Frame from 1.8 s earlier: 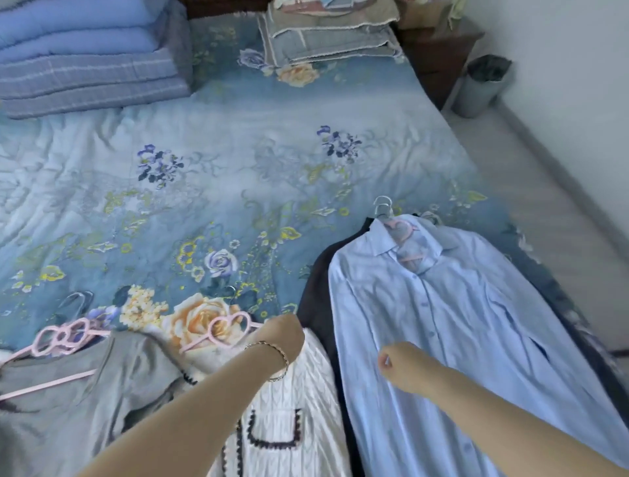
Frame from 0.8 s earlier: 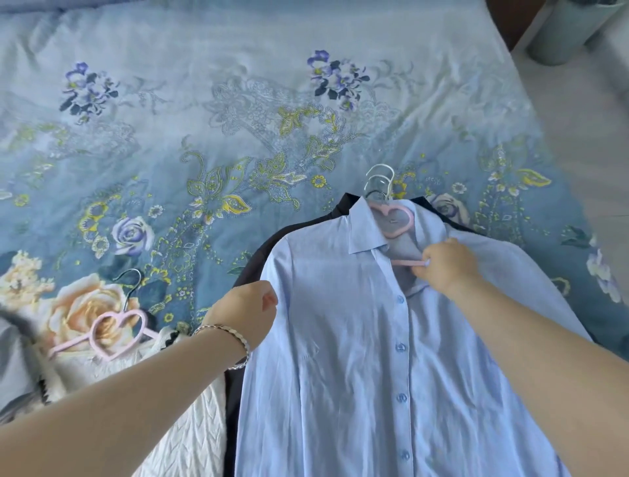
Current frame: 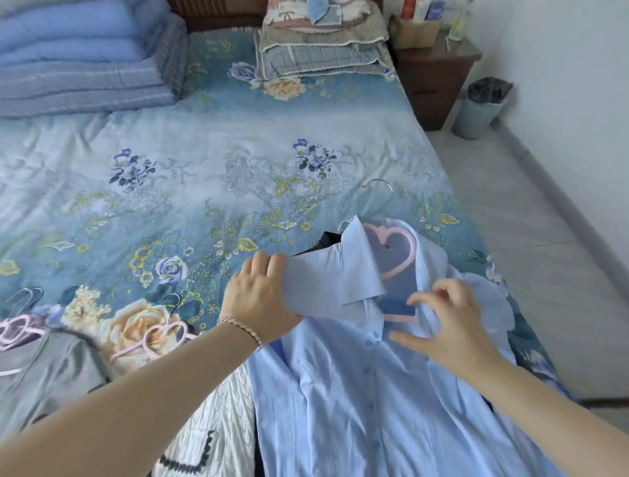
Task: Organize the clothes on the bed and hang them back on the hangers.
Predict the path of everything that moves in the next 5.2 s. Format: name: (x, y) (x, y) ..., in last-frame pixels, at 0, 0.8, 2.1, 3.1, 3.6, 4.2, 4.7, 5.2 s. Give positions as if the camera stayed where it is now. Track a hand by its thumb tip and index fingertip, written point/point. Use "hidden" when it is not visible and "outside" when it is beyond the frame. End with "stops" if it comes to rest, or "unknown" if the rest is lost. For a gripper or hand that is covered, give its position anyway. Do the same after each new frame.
light blue button shirt on pink hanger: (374, 384) hidden outside (234, 455) outside hidden hidden hidden
white black-trimmed cardigan on pink hanger: (206, 438) (206, 438) outside outside outside outside outside outside

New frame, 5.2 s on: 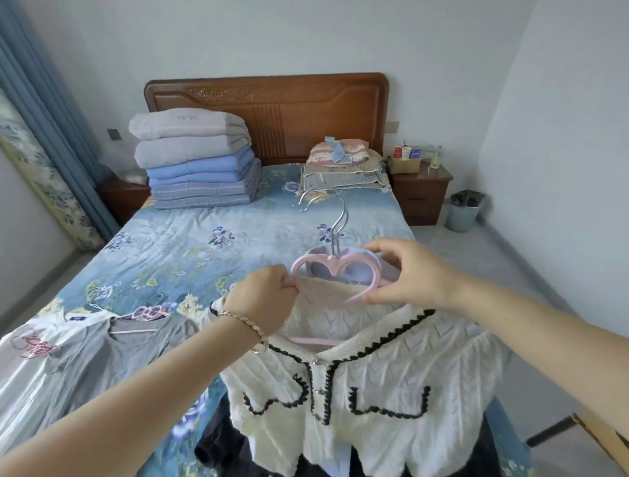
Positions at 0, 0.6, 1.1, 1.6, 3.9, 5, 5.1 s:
light blue button shirt on pink hanger: (339, 457) (366, 286) (391, 290) (406, 284) (140, 268) (284, 338) (290, 333)
white black-trimmed cardigan on pink hanger: (334, 398) (343, 397) (356, 398) (387, 399) (144, 462) (228, 348) (227, 350)
left hand: (288, 276)/(283, 293) (258, 316)/(252, 305) (277, 288)/(283, 285) (301, 278)/(310, 286) (74, 265)/(39, 271) (220, 312)/(226, 303) (233, 315)/(241, 305)
right hand: (354, 299)/(351, 266) (396, 304)/(388, 294) (432, 305)/(427, 297) (438, 306)/(431, 292) (197, 282)/(248, 273) (266, 308)/(269, 306) (276, 317)/(277, 320)

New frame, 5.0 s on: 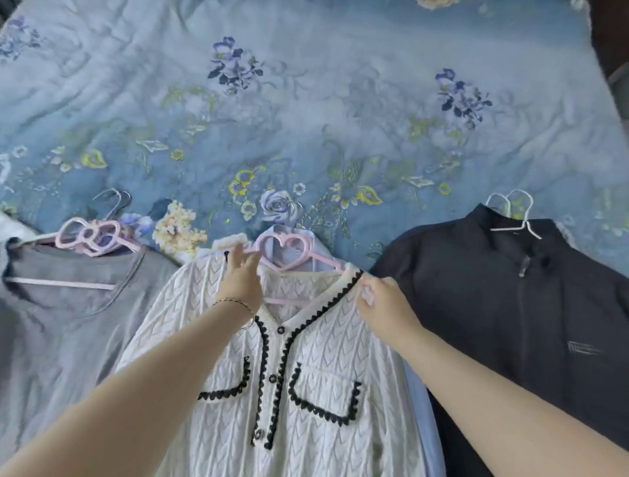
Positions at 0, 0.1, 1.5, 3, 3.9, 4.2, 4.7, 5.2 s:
light blue button shirt on pink hanger: (423, 413) outside stops
white black-trimmed cardigan on pink hanger: (280, 403) (186, 358) stops
black zip jacket on white hanger: (531, 354) (531, 354) (548, 374) hidden hidden outside outside (599, 183)
left hand: (249, 277)/(261, 250) (278, 289)/(294, 260) (566, 304)/(593, 305) unknown
right hand: (359, 292)/(359, 280) (383, 321)/(379, 320) (626, 272)/outside unknown

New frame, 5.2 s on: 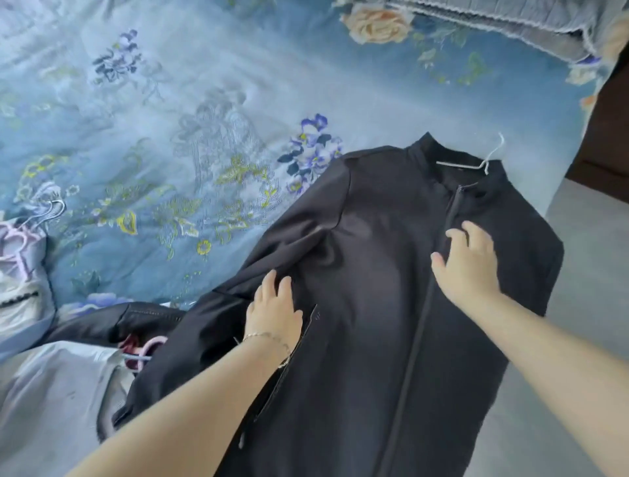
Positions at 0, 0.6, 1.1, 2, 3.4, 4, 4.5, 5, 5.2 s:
black zip jacket on white hanger: (413, 325) (413, 325) (385, 321) (411, 276) stops
grey patterned top on metal hanger: (44, 423) (44, 423) (44, 423) outside outside outside hidden hidden hidden
white black-lettered T-shirt on hanger: (84, 354) (84, 354) (84, 354) (84, 354) outside hidden hidden hidden hidden
left hand: (298, 307)/(286, 272) (173, 389)/(165, 349) (209, 440)/(221, 427) outside outside unknown
right hand: (437, 254)/(453, 233) (356, 380)/(365, 343) (246, 366)/(276, 336) outside (181, 404)/(195, 393) unknown

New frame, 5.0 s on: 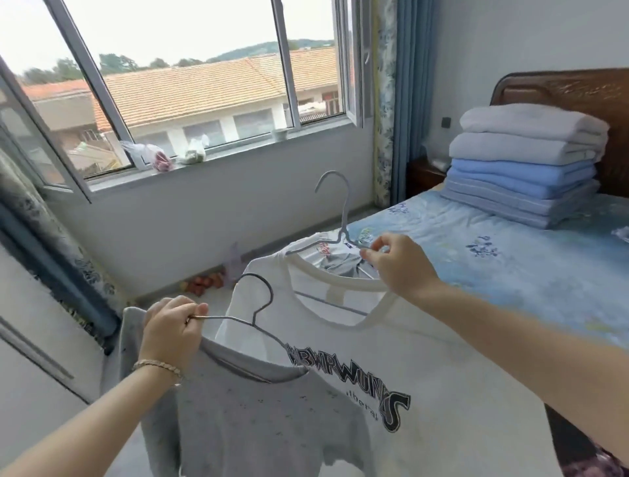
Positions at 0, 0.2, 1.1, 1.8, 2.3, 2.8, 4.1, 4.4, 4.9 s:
grey patterned top on metal hanger: (255, 428) (231, 359) (240, 237) (291, 234) (279, 227) (269, 214) (376, 290) (379, 295) (380, 279)
white black-lettered T-shirt on hanger: (369, 379) (317, 307) (268, 214) (313, 254) (324, 240) stops
bunch of plain grey tops on hangers: (294, 290) (294, 290) (294, 290) (294, 290) (294, 290) (294, 290) (374, 314) (371, 319) (374, 298)
grey garment on pink bow hanger: (383, 271) (383, 271) (383, 271) (383, 271) (383, 271) hidden (387, 277) (388, 284) (396, 271)
left hand: (201, 304)/(200, 321) (188, 269)/(186, 280) (232, 201)/(228, 212) (297, 214)/(292, 221) (287, 199)/(283, 210) (278, 196)/(270, 196) (375, 265)/(377, 262) (377, 271)/(379, 265) (386, 254)/(385, 247)
right hand: (359, 248)/(366, 258) (310, 224)/(316, 229) (298, 174)/(298, 176) (344, 231)/(348, 231) (301, 226)/(300, 231) (297, 198)/(296, 206) (418, 296)/(417, 297) (416, 306)/(415, 305) (418, 294)/(415, 291)

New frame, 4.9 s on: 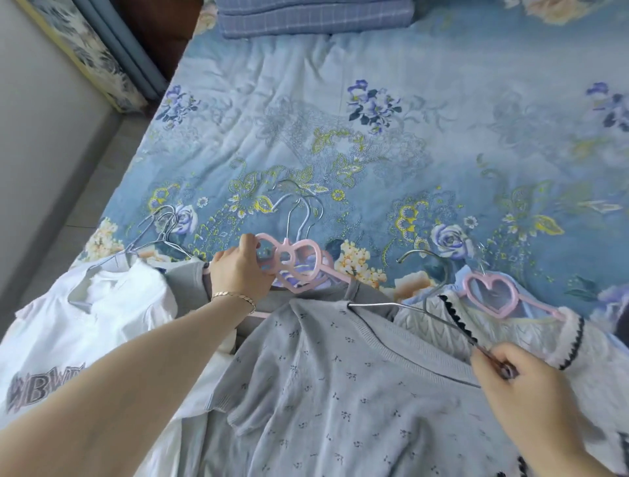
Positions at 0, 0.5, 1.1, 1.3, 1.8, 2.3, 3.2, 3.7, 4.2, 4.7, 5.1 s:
grey patterned top on metal hanger: (364, 408) outside hidden hidden hidden hidden hidden hidden hidden hidden hidden
bunch of plain grey tops on hangers: (275, 300) (184, 378) hidden hidden hidden hidden hidden hidden hidden hidden hidden
grey garment on pink bow hanger: (324, 285) (404, 299) hidden hidden hidden hidden hidden hidden hidden hidden hidden
left hand: (270, 263)/(252, 245) (260, 222)/(226, 183) unknown
right hand: (470, 358)/(493, 384) outside unknown

